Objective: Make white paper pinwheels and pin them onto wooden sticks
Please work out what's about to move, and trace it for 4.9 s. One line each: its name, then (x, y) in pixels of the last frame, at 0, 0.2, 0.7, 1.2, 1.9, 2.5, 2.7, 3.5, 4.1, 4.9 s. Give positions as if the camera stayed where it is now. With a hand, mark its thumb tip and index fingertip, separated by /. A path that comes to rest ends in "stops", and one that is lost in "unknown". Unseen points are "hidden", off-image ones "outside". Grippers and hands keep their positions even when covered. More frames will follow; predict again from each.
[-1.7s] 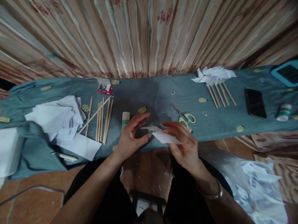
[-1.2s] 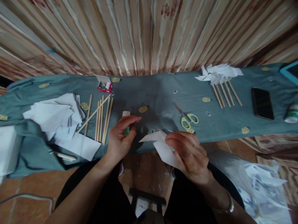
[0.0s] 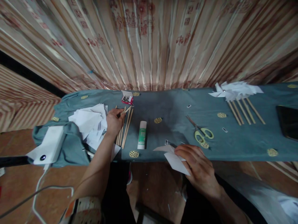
white paper pinwheel: (173, 157) (173, 158) (174, 161) (176, 181) (184, 184) (183, 174) (184, 172) (184, 170) (182, 166) (179, 158)
wooden stick: (119, 118) (118, 116) (122, 112) (162, 138) (177, 156) (177, 160) (178, 160) (182, 161) (184, 158) hidden
left hand: (124, 113)/(124, 111) (124, 113)/(124, 111) (122, 111)/(124, 110) (165, 140)/(165, 137) (182, 157)/(182, 153) (182, 163)/(183, 161) (181, 162)/(181, 164) (184, 168)/(177, 168) (182, 165)/(177, 167) (178, 159)/(173, 166)
right hand: (183, 158)/(173, 153) (184, 158)/(175, 154) (186, 162)/(175, 158) (189, 181)/(179, 178) (190, 181)/(184, 179) (192, 174)/(187, 171) (193, 173)/(187, 169) (193, 172)/(189, 166) (190, 166)/(187, 163) (185, 157)/(182, 155)

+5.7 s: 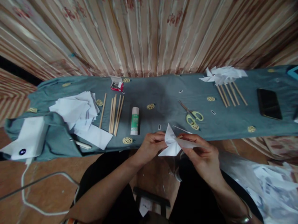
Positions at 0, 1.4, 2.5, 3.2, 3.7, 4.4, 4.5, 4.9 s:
white paper pinwheel: (173, 142) (169, 149) (170, 150) (167, 139) (167, 134) (170, 128) stops
left hand: (175, 143)/(173, 149) (169, 150)/(165, 148) (171, 147)/(166, 147) (169, 141)/(167, 143) (167, 137)/(166, 139) (171, 136)/(168, 134) stops
right hand: (180, 144)/(179, 140) (178, 150)/(176, 146) (179, 153)/(177, 147) (174, 140)/(171, 136) (169, 134)/(167, 138) (174, 129)/(171, 130) (175, 129)/(173, 130) (175, 129)/(173, 127)

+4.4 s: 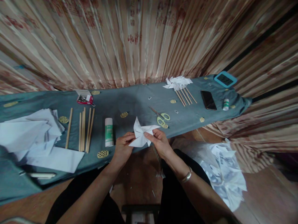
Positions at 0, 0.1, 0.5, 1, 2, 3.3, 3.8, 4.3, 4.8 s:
white paper pinwheel: (142, 133) (143, 133) (144, 132) (140, 134) (136, 136) (136, 138) (137, 137) (137, 140) (136, 141)
left hand: (143, 141)/(141, 139) (144, 141)/(142, 138) (144, 140)/(142, 138) (141, 140)/(141, 140) (137, 140)/(136, 144) (135, 144)/(136, 144) (137, 143)/(136, 144) (137, 145)/(137, 147) (137, 146)/(135, 148)
right hand: (144, 133)/(144, 135) (144, 133)/(145, 135) (144, 134)/(144, 132) (140, 135)/(143, 134) (134, 137)/(138, 135) (134, 141)/(137, 137) (136, 139)/(137, 136) (135, 144)/(139, 141) (134, 144)/(138, 141)

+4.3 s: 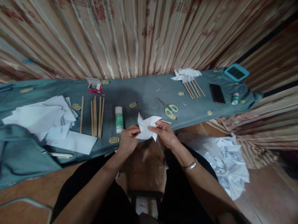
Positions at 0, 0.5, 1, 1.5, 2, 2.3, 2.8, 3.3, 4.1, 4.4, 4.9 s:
white paper pinwheel: (147, 127) (146, 128) (147, 127) (148, 125) (146, 125) (148, 123) (148, 115) (152, 115) (153, 115) (153, 115) (152, 113)
left hand: (147, 132)/(146, 134) (147, 133)/(145, 135) (147, 132)/(146, 135) (148, 129)/(147, 132) (146, 129)/(145, 134) (146, 129)/(146, 132) (147, 121)/(147, 122) (151, 120)/(150, 122) (151, 122)/(152, 120) (149, 122)/(151, 121) (150, 116)/(149, 113)
right hand: (146, 129)/(149, 128) (145, 130)/(148, 128) (145, 129)/(150, 129) (146, 126)/(150, 126) (145, 125)/(149, 125) (147, 123)/(149, 122) (154, 117)/(152, 116) (161, 112)/(159, 111) (154, 117)/(156, 116) (154, 116)/(156, 114) (153, 113)/(155, 112)

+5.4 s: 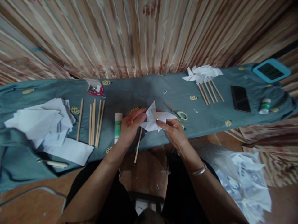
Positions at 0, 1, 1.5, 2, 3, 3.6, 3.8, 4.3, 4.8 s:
white paper pinwheel: (155, 118) (153, 122) (150, 120) (145, 114) (152, 123) (151, 123) (151, 123) (151, 123) (144, 118)
left hand: (146, 114)/(147, 111) (154, 126)/(153, 125) (152, 121)/(150, 121) (146, 116)/(144, 116) (154, 126)/(153, 126) (154, 127)/(153, 127) (155, 127)/(153, 127) (154, 126)/(152, 127) (146, 120)/(143, 118)
right hand: (156, 121)/(158, 115) (155, 126)/(156, 122) (156, 125)/(157, 122) (163, 119)/(164, 118) (155, 123)/(159, 128) (154, 123)/(161, 130) (154, 123)/(161, 130) (153, 123)/(160, 131) (169, 121)/(167, 124)

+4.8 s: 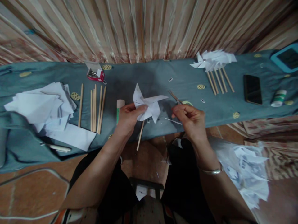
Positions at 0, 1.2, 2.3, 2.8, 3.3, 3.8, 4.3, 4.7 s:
white paper pinwheel: (147, 105) (148, 106) (153, 109) (158, 114) stops
left hand: (149, 106)/(146, 105) (151, 108)/(148, 107) (156, 111)/(154, 112) (160, 118)/(158, 119) (162, 116)/(159, 116) stops
right hand: (174, 109)/(172, 112) (164, 116)/(162, 116) (164, 117)/(161, 116) (166, 115)/(167, 114) (166, 115)/(166, 114) (165, 115)/(166, 114) stops

